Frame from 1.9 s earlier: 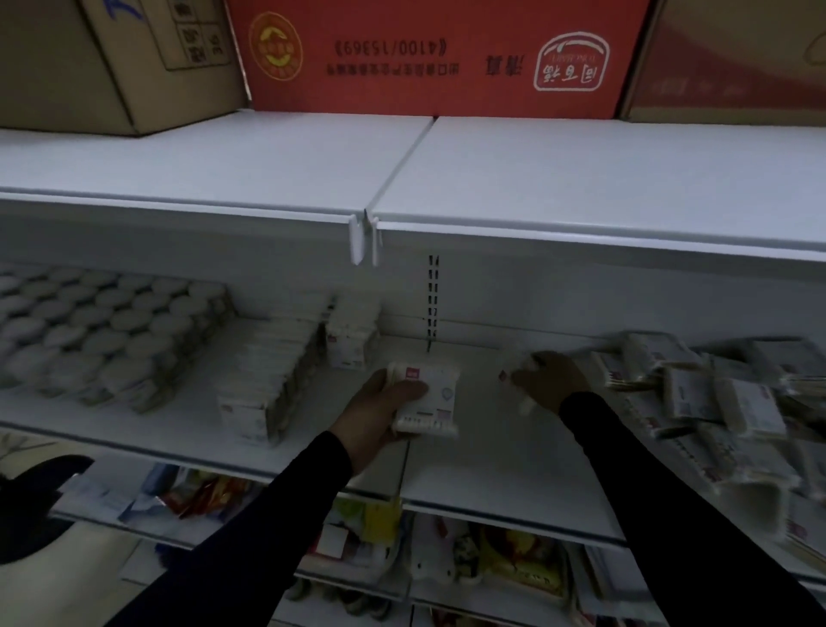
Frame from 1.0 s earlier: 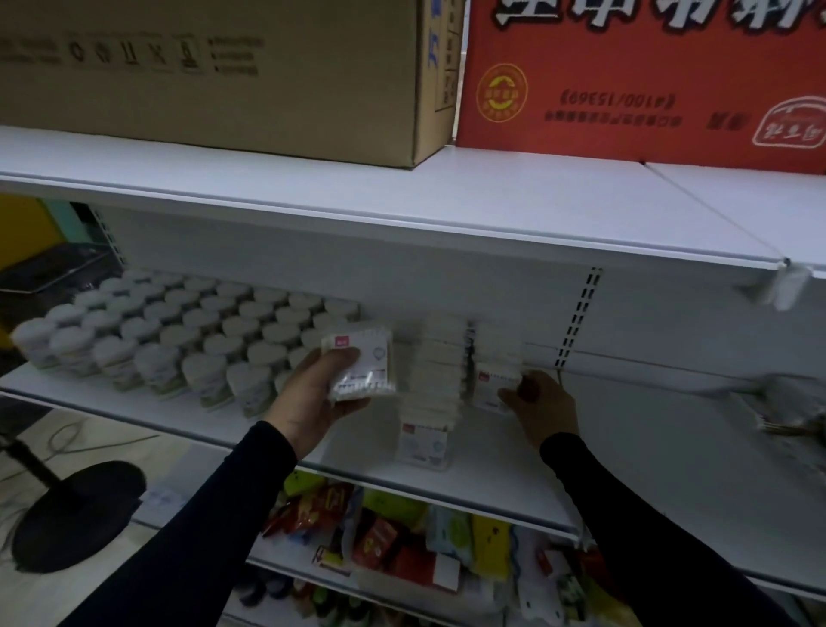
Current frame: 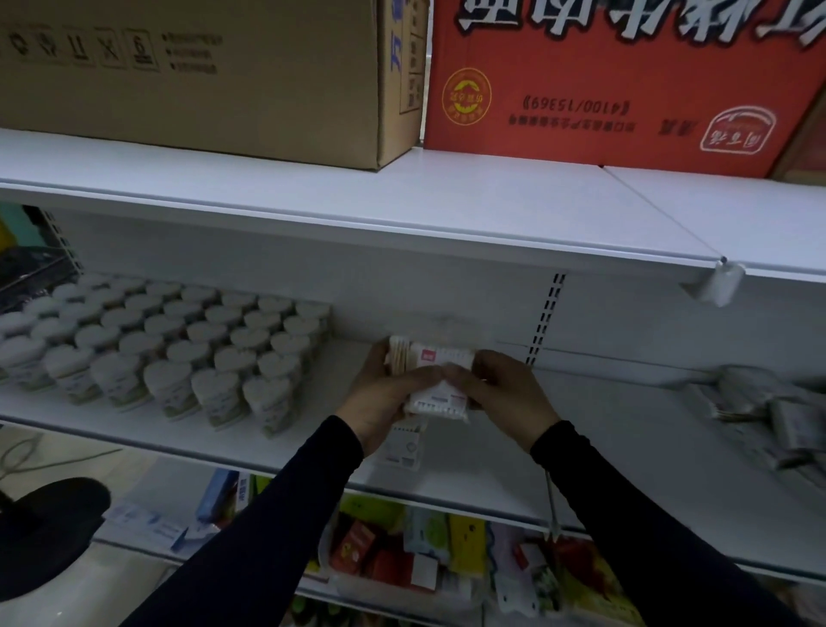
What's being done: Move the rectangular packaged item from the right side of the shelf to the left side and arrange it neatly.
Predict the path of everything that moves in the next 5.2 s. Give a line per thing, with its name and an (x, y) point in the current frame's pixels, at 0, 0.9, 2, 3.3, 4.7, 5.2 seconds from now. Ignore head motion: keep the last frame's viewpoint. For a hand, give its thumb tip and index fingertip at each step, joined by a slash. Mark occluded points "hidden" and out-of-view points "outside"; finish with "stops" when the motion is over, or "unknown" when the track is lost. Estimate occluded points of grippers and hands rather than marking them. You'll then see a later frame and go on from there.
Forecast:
white cotton swab packet: (439, 381) (470, 398) hidden hidden hidden hidden
white cotton swab packet: hidden (361, 367) (437, 377) (467, 412) hidden hidden
white cotton swab packet: hidden hidden (403, 358) (381, 375) (465, 425) (468, 428)
left hand: (443, 372)/(424, 347) (355, 356)/(364, 346) (435, 358)/(429, 352) (373, 364)/(380, 358) (377, 492)/(355, 416) (369, 448)/(351, 399)
right hand: (443, 363)/(457, 385) (472, 397)/(490, 390) (443, 368)/(443, 368) (477, 396)/(499, 388) (472, 423)/(492, 407) (491, 410)/(515, 385)

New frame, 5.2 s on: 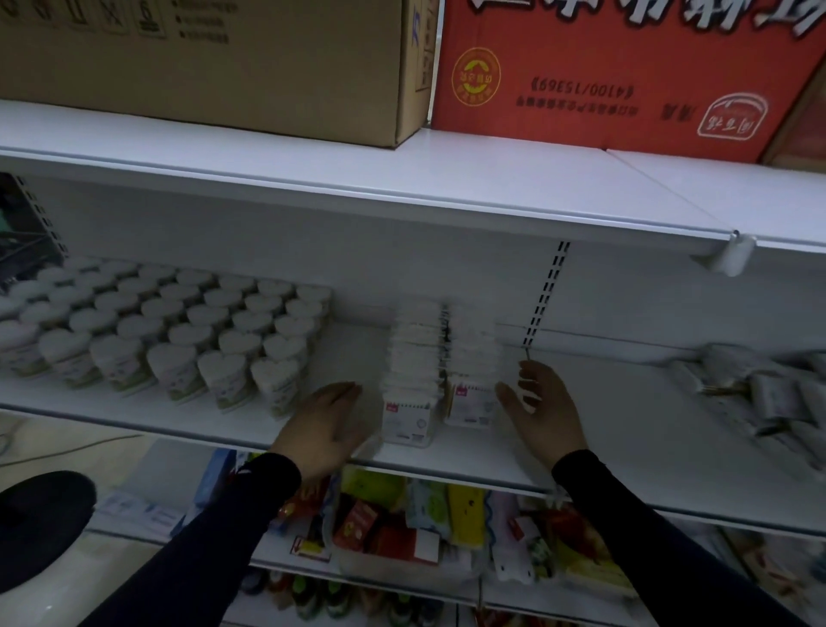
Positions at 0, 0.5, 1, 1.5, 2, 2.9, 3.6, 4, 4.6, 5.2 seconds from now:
white cotton swab packet: hidden hidden outside outside outside (727, 413) hidden hidden hidden hidden
white cotton swab packet: hidden hidden outside outside outside outside (762, 407) (735, 406) (699, 396) hidden
white cotton swab packet: hidden hidden hidden hidden hidden (822, 444) (822, 444) outside (745, 411) (693, 402)
white cotton swab packet: hidden hidden hidden hidden hidden outside outside outside outside (806, 397)
left hand: (382, 425)/(359, 380) (498, 365)/(491, 353) (768, 422)/(727, 388) outside outside (722, 399)/(718, 397) (762, 403)/(730, 393) (732, 399)/(704, 391) (721, 388)/(687, 384) (699, 401)/(654, 381)
right hand: (498, 386)/(519, 363) (610, 420)/(638, 381) outside outside outside (817, 402)/outside outside (820, 449)/outside (778, 413)/(780, 393) (802, 392)/outside

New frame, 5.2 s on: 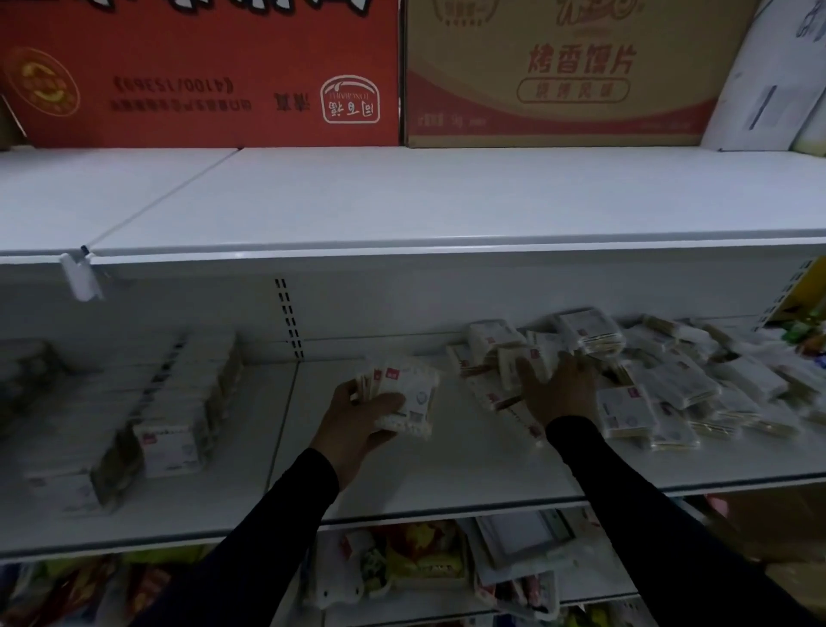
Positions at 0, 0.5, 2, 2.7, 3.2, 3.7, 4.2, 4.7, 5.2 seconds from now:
white cotton swab packet: hidden hidden hidden hidden hidden hidden (1, 431) (21, 433) outside
white cotton swab packet: hidden hidden hidden outside outside outside (61, 447) (255, 366) (263, 354)
white cotton swab packet: (405, 396) (362, 413) outside (45, 458) (151, 481) stops
white cotton swab packet: (521, 366) (514, 359) (122, 476) hidden hidden hidden hidden hidden hidden
left hand: (397, 396)/(376, 380) (354, 412)/(335, 392) outside outside outside outside (42, 428)/(44, 414) outside/(17, 409) outside
right hand: (519, 362)/(556, 357) (521, 356)/(541, 348) (149, 462)/(192, 428) outside/(61, 459) (134, 485)/(181, 489) (130, 484)/(175, 461) (65, 434)/(92, 448) (263, 361)/(285, 380) (265, 348)/(291, 341)

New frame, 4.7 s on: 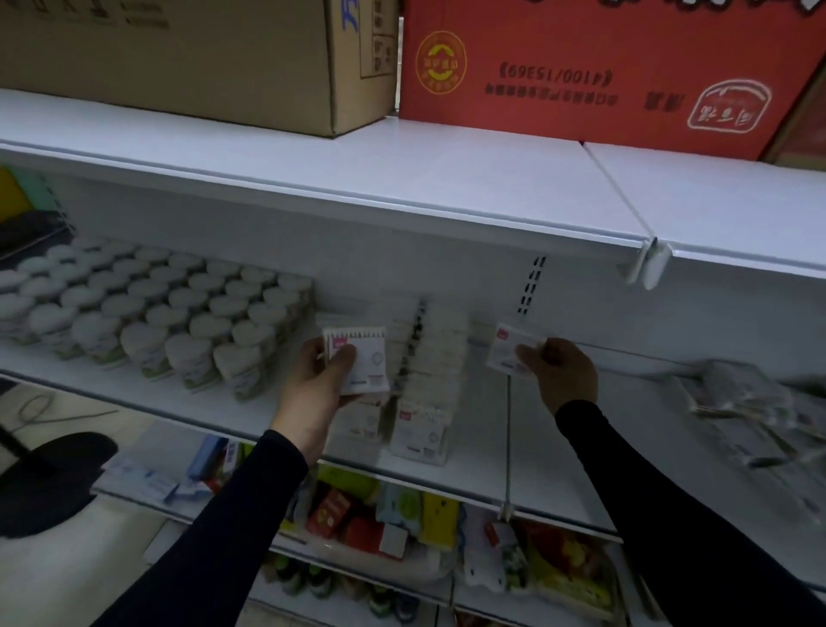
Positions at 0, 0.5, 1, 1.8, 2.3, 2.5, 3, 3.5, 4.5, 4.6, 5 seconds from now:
white cotton swab packet: (356, 361) (332, 360) (335, 358) (445, 357) (521, 352) (508, 351) (494, 343) stops
white cotton swab packet: (515, 350) (492, 337) (491, 332) (488, 332) (485, 332) hidden hidden hidden hidden hidden hidden
white cotton swab packet: hidden hidden hidden hidden hidden hidden hidden hidden (824, 496) (824, 496) (804, 491)
left hand: (348, 348)/(351, 340) (323, 348)/(328, 337) (327, 346)/(331, 335) (431, 352)/(433, 337) (428, 363)/(413, 326) (422, 372)/(405, 337) (420, 372)/(405, 337) (429, 361)/(415, 330) (763, 480)/(716, 431) (772, 481)/(736, 437) (766, 469)/(758, 435)
right hand: (520, 347)/(538, 372) (499, 333)/(514, 331) (498, 333)/(513, 334) (486, 335)/(478, 348) (523, 351)/(542, 364) (508, 351)/(528, 364) (496, 341)/(514, 339) (516, 346)/(533, 340) outside outside (802, 508)/(806, 481)

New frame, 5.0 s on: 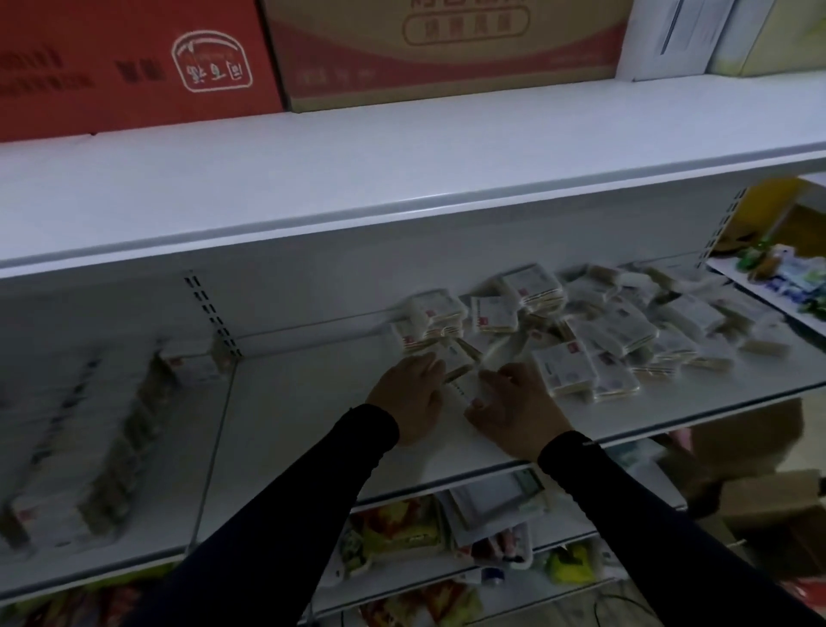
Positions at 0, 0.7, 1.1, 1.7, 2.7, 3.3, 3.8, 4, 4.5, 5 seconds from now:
white cotton swab packet: (449, 358) (417, 376) (414, 376) (390, 379) hidden hidden hidden hidden hidden hidden
white cotton swab packet: (475, 389) (462, 414) (466, 390) (406, 380) (381, 381) hidden hidden hidden hidden hidden
white cotton swab packet: (565, 366) (565, 366) (565, 366) (565, 366) (432, 368) (347, 377) (326, 382) (318, 382) (163, 411) outside
white cotton swab packet: (493, 314) (493, 314) (493, 314) (493, 314) (493, 314) (464, 307) (435, 315) (421, 315) (285, 384) (208, 388)
left hand: (437, 386)/(438, 356) (402, 371)/(379, 354) (406, 390)/(392, 356) (404, 380)/(399, 366) (379, 374)/(374, 364) (346, 380)/(335, 369) (325, 382)/(311, 373) (316, 387)/(305, 377) (154, 421)/(149, 398) outside
right hand: (468, 407)/(482, 377) (451, 417)/(462, 389) (467, 390)/(474, 372) (412, 381)/(409, 385) (443, 368)/(457, 347) (442, 299)/(464, 296) (425, 324)/(443, 301) (416, 318)/(431, 308) (275, 389)/(289, 371) (188, 399)/(220, 377)

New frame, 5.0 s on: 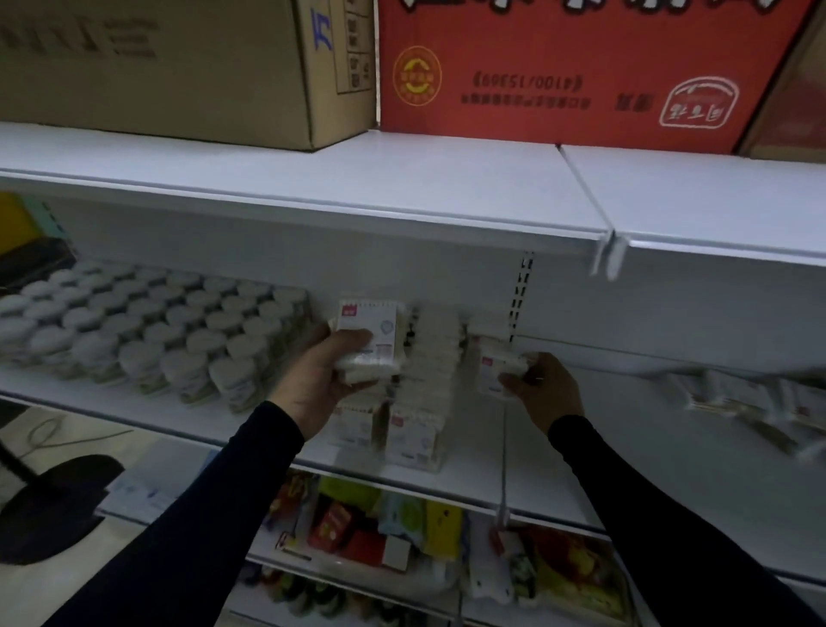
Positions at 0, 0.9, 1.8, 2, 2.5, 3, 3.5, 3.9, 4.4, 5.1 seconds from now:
white cotton swab packet: hidden hidden hidden hidden hidden hidden (426, 340) (417, 343) (392, 349) (415, 349)
white cotton swab packet: hidden hidden (419, 341) (413, 340) (377, 347) (388, 349) (462, 360) (520, 348) (489, 378) (481, 379)
white cotton swab packet: (368, 334) (371, 337) (466, 344) (514, 333) (484, 366) (485, 365) (483, 367) (481, 369) hidden hidden
white cotton swab packet: (501, 371) (485, 356) (483, 359) (482, 360) hidden hidden hidden hidden hidden hidden
left hand: (376, 341)/(375, 326) (369, 339)/(373, 324) (434, 328)/(430, 323) (398, 325)/(400, 322) (362, 328)/(369, 325) (373, 329)/(380, 327) (455, 332)/(450, 333) (412, 335)/(418, 329) (388, 340)/(396, 330) (410, 339)/(414, 330)
right hand: (500, 376)/(519, 367) (485, 357)/(506, 352) (478, 333)/(472, 346) (524, 326)/(521, 333) (491, 371)/(507, 369) (493, 366)/(508, 365) (464, 347)/(468, 366) (520, 350)/(525, 351) (491, 385)/(519, 391) (504, 341)/(529, 331)

